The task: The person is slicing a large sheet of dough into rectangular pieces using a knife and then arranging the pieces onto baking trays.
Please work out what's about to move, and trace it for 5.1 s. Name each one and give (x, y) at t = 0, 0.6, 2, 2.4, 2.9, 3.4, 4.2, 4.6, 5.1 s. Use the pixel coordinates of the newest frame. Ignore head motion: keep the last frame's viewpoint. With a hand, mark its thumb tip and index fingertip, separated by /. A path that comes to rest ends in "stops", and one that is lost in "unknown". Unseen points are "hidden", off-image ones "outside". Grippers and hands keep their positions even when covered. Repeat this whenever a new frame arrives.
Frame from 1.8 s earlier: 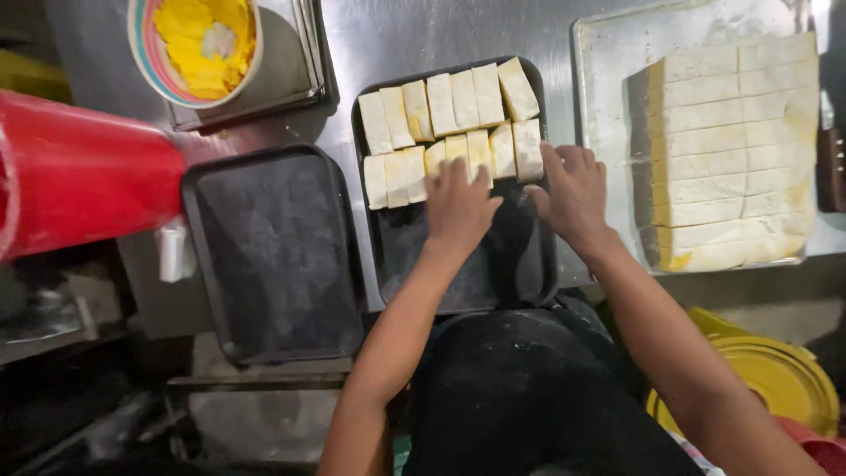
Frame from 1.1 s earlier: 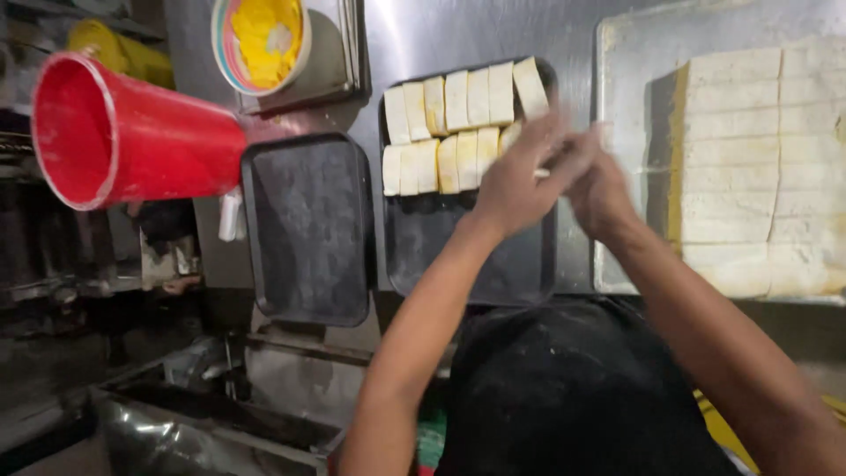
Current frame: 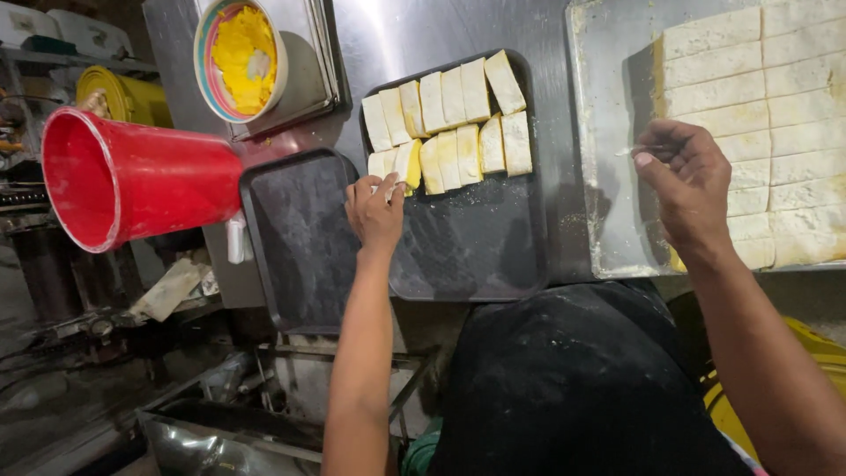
white-topped yellow cake slice: (711, 32) (711, 32) (711, 32) (711, 32) (711, 32) (747, 60) (761, 25) (762, 12) (823, 87)
white-topped yellow cake slice: (713, 63) (713, 63) (713, 63) (713, 63) (713, 63) (713, 63) (713, 63) (732, 86) (715, 83)
left hand: (401, 188)/(395, 177) (417, 202)/(416, 176) (408, 248)/(394, 243) (410, 250)/(394, 240) (614, 184)/(608, 173) (723, 103)/(693, 105) (717, 108)/(677, 105) (717, 91)/(688, 77) (694, 89)/(686, 87)
right hand: (641, 160)/(654, 129) (629, 169)/(642, 137) (522, 99)/(532, 65) (531, 89)/(538, 56) (698, 68)/(691, 44) (739, 78)/(697, 74) (752, 38)/(720, 25) (745, 24)/outside (798, 95)/(778, 68)

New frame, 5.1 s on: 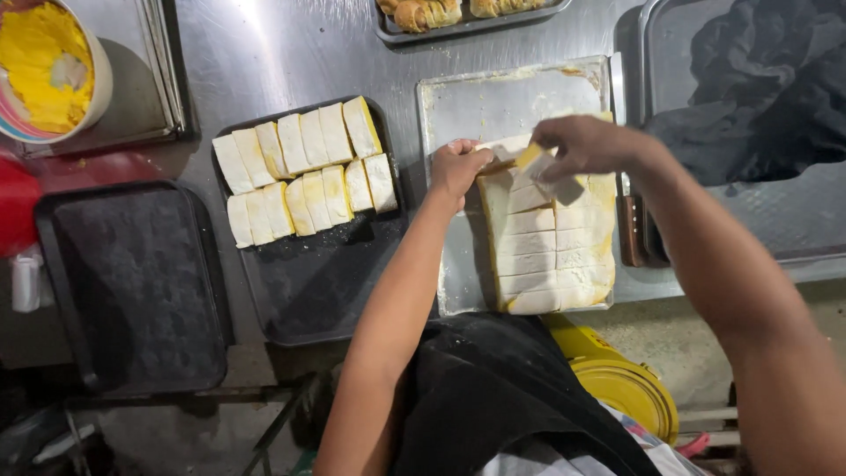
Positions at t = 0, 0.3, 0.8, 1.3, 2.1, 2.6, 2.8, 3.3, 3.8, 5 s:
white-topped yellow cake slice: (551, 175) (552, 193) (553, 195) (396, 258) (301, 273) (281, 275) stops
white-topped yellow cake slice: (504, 151) (497, 150) (433, 155) (307, 291) (283, 281) (277, 275) (275, 275) (259, 279) stops
white-topped yellow cake slice: (521, 196) (521, 196) (521, 196) (521, 196) (521, 196) (521, 196) (521, 196) (521, 196) (535, 188) (517, 159)
white-topped yellow cake slice: (526, 221) (526, 221) (526, 221) (526, 221) (526, 221) (526, 221) (526, 221) (526, 221) (526, 221) (498, 179)
left hand: (489, 154)/(486, 150) (483, 150)/(476, 145) (410, 168)/(402, 157) (289, 289)/(273, 272) (287, 310)/(255, 266) (287, 306)/(259, 269) (288, 302)/(258, 268) (319, 289)/(296, 255) (495, 239)/(479, 215) (508, 193)/(469, 154)
right hand: (542, 176)/(535, 152) (545, 204)/(535, 169) (548, 200)/(544, 167) (397, 257)/(405, 225) (317, 290)/(335, 255) (311, 284)/(317, 249) (311, 285)/(314, 249) (458, 215)/(460, 187) (523, 209)/(503, 182) (501, 170)/(496, 142)

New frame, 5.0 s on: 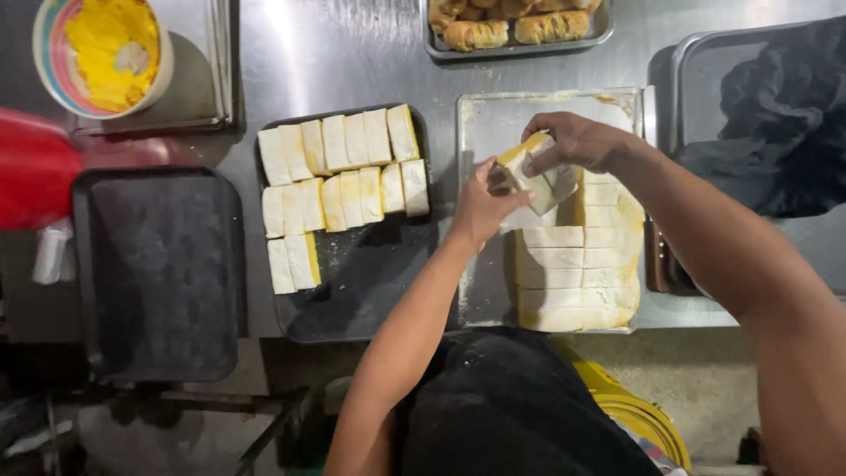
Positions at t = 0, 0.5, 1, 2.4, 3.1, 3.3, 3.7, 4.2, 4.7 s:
white-topped yellow cake slice: (549, 161) (456, 229) (385, 277) (344, 260) (354, 254) stops
white-topped yellow cake slice: (526, 181) (426, 237) (339, 292) (316, 264) (332, 259) stops
white-topped yellow cake slice: (551, 237) (551, 237) (551, 237) (551, 237) (551, 237) (551, 237) (560, 247) (574, 217) (624, 267)
left hand: (534, 196)/(496, 159) (420, 234)/(423, 216) (336, 286)/(352, 259) (335, 277)/(344, 232) (492, 285)/(483, 258) (536, 279)/(515, 260) (549, 273)/(516, 264) (552, 275)/(525, 241) (542, 257)/(529, 232)
right hand: (529, 174)/(524, 149) (454, 218)/(446, 196) (392, 261)/(387, 240) (365, 270)/(377, 237) (545, 247)/(529, 223) (558, 256)/(533, 237) (567, 264)/(528, 243) (571, 225)/(558, 189) (608, 272)/(590, 226)

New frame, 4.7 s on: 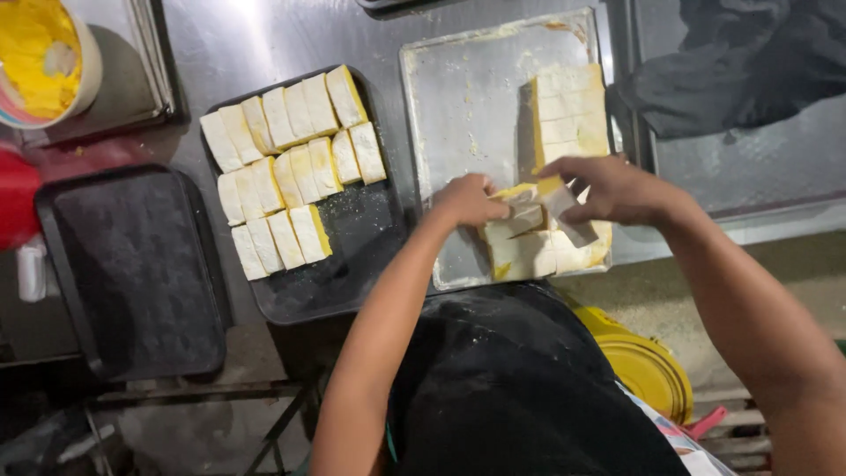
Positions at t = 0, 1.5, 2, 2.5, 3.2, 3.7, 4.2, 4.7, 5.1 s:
white-topped yellow cake slice: (566, 210) (528, 215) (572, 183) stops
white-topped yellow cake slice: (517, 200) (468, 206) (460, 211) (439, 195) (419, 205) (405, 203) (390, 199) (378, 194) (378, 194)
white-topped yellow cake slice: (517, 222) (446, 202) (431, 211) (397, 205) (389, 215) (367, 216) (373, 209) (357, 202) (357, 202)
white-topped yellow cake slice: (521, 247) (521, 247) (521, 247) (521, 247) (521, 247) (521, 247) (521, 247) (521, 247) (581, 228)
white-topped yellow cake slice: (525, 268) (525, 268) (525, 268) (525, 268) (525, 268) (525, 268) (525, 268) (525, 268) (584, 251)
left hand: (505, 213)/(493, 190) (450, 198)/(451, 179) (431, 213)/(438, 184) (379, 206)/(393, 168) (386, 211)/(366, 183) (369, 229)/(349, 194) (367, 243)/(358, 186) (429, 235)/(415, 184) (562, 241)/(544, 208)
right hand: (560, 218)/(541, 174) (511, 215)/(499, 181) (460, 218)/(451, 192) (449, 191)/(428, 169) (412, 204)/(428, 186) (402, 198)/(415, 177) (391, 211)/(403, 181) (561, 200)/(576, 179) (593, 261)/(616, 248)

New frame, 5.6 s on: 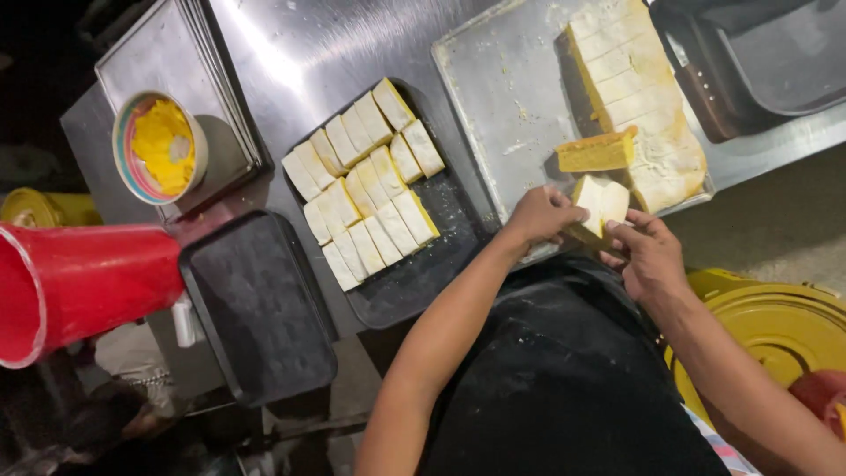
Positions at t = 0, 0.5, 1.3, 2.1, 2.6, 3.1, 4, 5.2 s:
white-topped yellow cake slice: (595, 153) (595, 153) (595, 153) (595, 153) (595, 153) (577, 159) (541, 169) hidden
white-topped yellow cake slice: (590, 206) (444, 217) (401, 237) (402, 222) (422, 205) stops
white-topped yellow cake slice: (612, 214) (464, 212) (427, 207) (417, 210) (440, 194) stops
white-topped yellow cake slice: (604, 16) (604, 16) (604, 16) (604, 16) (604, 16) (604, 16) (604, 16) outside
white-topped yellow cake slice: (615, 38) (615, 38) (615, 38) (615, 38) (615, 38) (615, 38) (615, 38) (611, 19)
left hand: (585, 215)/(567, 215) (464, 234)/(456, 223) (418, 249)/(412, 239) (417, 244)/(398, 219) (465, 226)/(440, 199) (567, 183)/(572, 171) (546, 166)/(524, 155) (599, 91)/(591, 82)
right hand: (612, 226)/(620, 213) (486, 221)/(493, 193) (450, 206)/(456, 184) (445, 230)/(432, 194) (544, 135)/(544, 98) (611, 29)/(592, 6) (609, 46)/(590, 27) (601, 41)/(577, 35)

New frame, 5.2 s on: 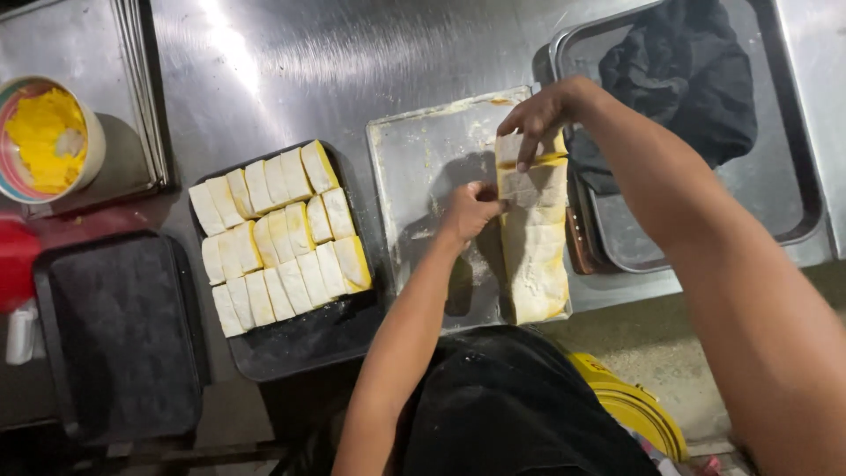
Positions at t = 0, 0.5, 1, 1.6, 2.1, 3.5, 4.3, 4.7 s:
white-topped yellow cake slice: (530, 130) (520, 136) (526, 139) (493, 138) (488, 141) (337, 320) (295, 324) (292, 328)
white-topped yellow cake slice: (531, 149) (522, 156) (523, 164) (470, 150) (460, 153) (274, 339) (263, 335) (266, 340)
left hand: (510, 204)/(507, 191) (507, 201)/(500, 197) (506, 198)/(490, 200) (468, 143)/(461, 131) (449, 149)/(443, 135) (266, 337)/(255, 329) (265, 374)/(245, 337) (270, 374)/(259, 361)
right hand: (518, 167)/(504, 150) (511, 187)/(489, 184) (510, 167)/(497, 169) (471, 112)/(464, 111) (483, 126)/(472, 110) (335, 315)/(345, 294) (292, 349)/(306, 312) (296, 355)/(294, 318)

